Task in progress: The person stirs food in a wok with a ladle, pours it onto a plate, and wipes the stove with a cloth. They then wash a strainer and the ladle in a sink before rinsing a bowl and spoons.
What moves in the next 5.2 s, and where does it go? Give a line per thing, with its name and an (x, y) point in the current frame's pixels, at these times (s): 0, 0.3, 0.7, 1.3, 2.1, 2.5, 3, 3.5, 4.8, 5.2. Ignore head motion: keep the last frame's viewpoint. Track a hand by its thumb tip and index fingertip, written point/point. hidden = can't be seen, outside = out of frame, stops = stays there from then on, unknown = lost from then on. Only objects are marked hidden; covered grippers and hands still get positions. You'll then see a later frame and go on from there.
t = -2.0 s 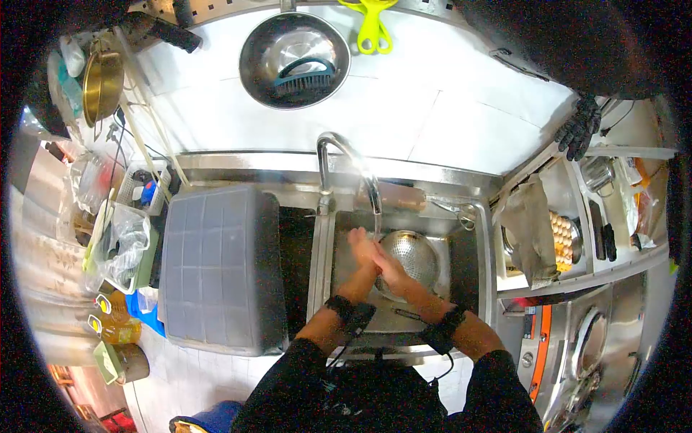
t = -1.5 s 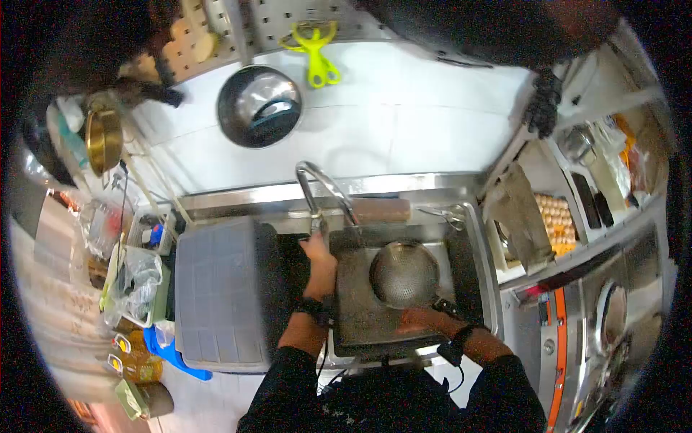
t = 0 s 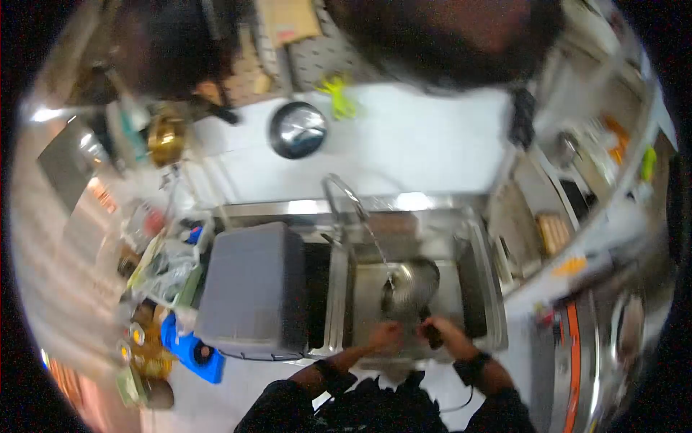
perforated steel strainer with dark handle: (411, 288) (441, 272) (442, 255) (473, 262) (591, 359) hidden hidden hidden hidden hidden
left hand: (399, 335)/(399, 332) (392, 344)/(393, 342) (456, 341)/(459, 339) (467, 360)/(476, 347) outside unknown
right hand: (424, 325)/(421, 331) (444, 345)/(454, 339) (448, 363)/(464, 350) (501, 401)/(507, 398) unknown

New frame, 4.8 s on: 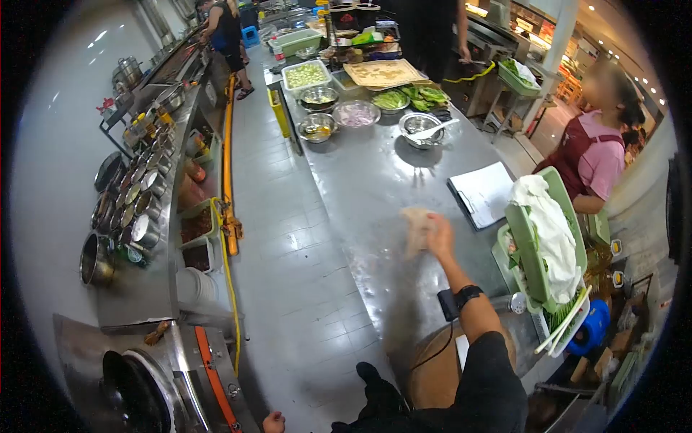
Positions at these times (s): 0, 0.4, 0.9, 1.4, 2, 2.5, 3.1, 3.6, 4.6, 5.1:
beige cloth: (417, 231) (316, 280) (179, 330) (192, 297) (292, 232) (343, 214) (427, 240) (299, 173) (428, 164) (408, 139)
stainless steel bowl: (421, 129) (421, 129) (421, 129) (421, 129) (421, 129) (421, 129) (421, 129) (421, 129) (424, 130) (406, 79)
white plastic rice paddle: (431, 131) (431, 131) (431, 131) (431, 131) (431, 131) (431, 131) (431, 131) (431, 131) (431, 131) (414, 79)
bunch of metal spoons: hidden hidden hidden hidden hidden hidden (430, 143) (430, 143) (430, 143) (413, 87)
left hand: (283, 416)/(279, 412) (263, 390)/(253, 383) (184, 328)/(187, 318) (181, 300)/(188, 303) (318, 261)/(312, 234) (362, 218)/(372, 233) (253, 209)/(256, 212) (268, 185)/(271, 187) (408, 137)/(406, 138) (381, 83)/(380, 81)
right hand: (427, 232)/(427, 218) (322, 277)/(319, 266) (182, 334)/(181, 330) (191, 287)/(190, 316) (314, 232)/(293, 226) (384, 226)/(367, 229) (424, 233)/(435, 232) (308, 179)/(304, 171) (422, 162)/(431, 157) (398, 139)/(400, 133)

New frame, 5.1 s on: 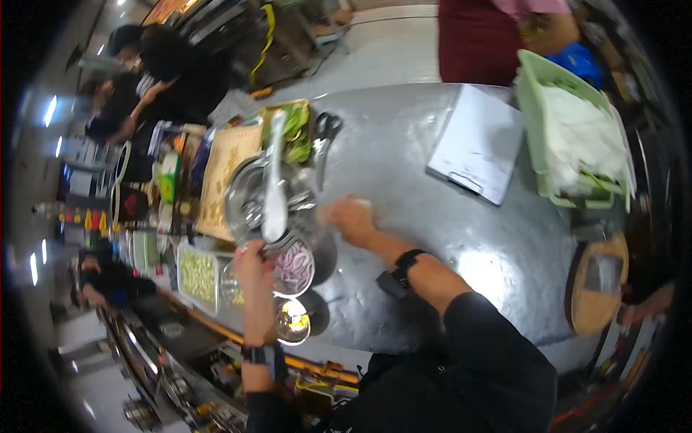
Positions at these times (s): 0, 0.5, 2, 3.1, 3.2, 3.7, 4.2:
beige cloth: (348, 211) (358, 302) (522, 261) stops
stainless steel bowl: (268, 199) (283, 300) (456, 324) stops
white plastic rice paddle: (275, 189) (295, 285) (454, 343) (510, 307) (503, 315) (486, 320) (443, 296)
bunch of metal spoons: (294, 205) (309, 322) (443, 350) (446, 336) (448, 334) (450, 337) (400, 326)
left hand: (261, 242)/(255, 241) (271, 324)/(266, 319) (415, 348)/(410, 343) (432, 349)/(427, 345) (435, 349)/(429, 344) (416, 349)/(415, 345) (401, 351)/(400, 350)
right hand: (343, 226)/(335, 219) (354, 337)/(345, 337) (478, 348)/(479, 346) (496, 350)/(497, 344) (488, 351)/(489, 347) (476, 349)/(477, 347) (448, 329)/(457, 326)

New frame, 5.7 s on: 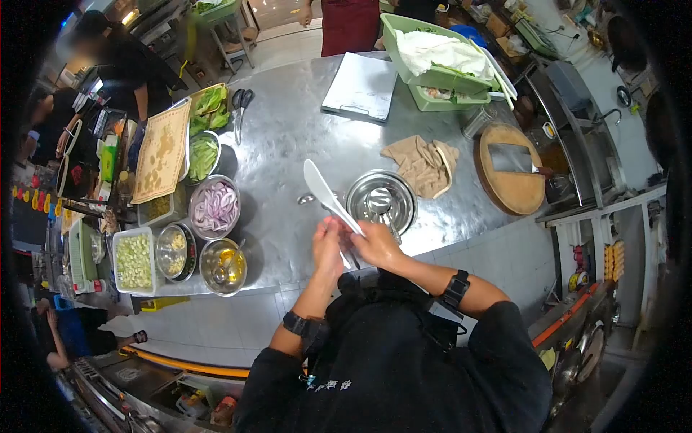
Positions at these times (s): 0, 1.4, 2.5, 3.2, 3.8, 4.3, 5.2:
stainless steel bowl: (381, 204) (439, 204) (610, 238) (614, 232) (610, 226) hidden hidden
white plastic rice paddle: (327, 194) (463, 201) (621, 247) (615, 260) (612, 264) (614, 246) (577, 111)
bunch of metal spoons: (328, 220) (406, 210) (606, 220) (611, 227) (605, 238) hidden hidden
left hand: (334, 221)/(338, 219) (421, 226)/(419, 220) (608, 229)/(606, 228) (615, 231)/(615, 228) (611, 234)/(611, 235) (592, 244)/(591, 245) (520, 159)/(517, 160)
right hand: (356, 235)/(353, 227) (467, 231)/(470, 217) (617, 251)/(618, 253) (613, 262)/(613, 265) (610, 265)/(611, 267) (613, 252)/(613, 252) (581, 120)/(580, 117)

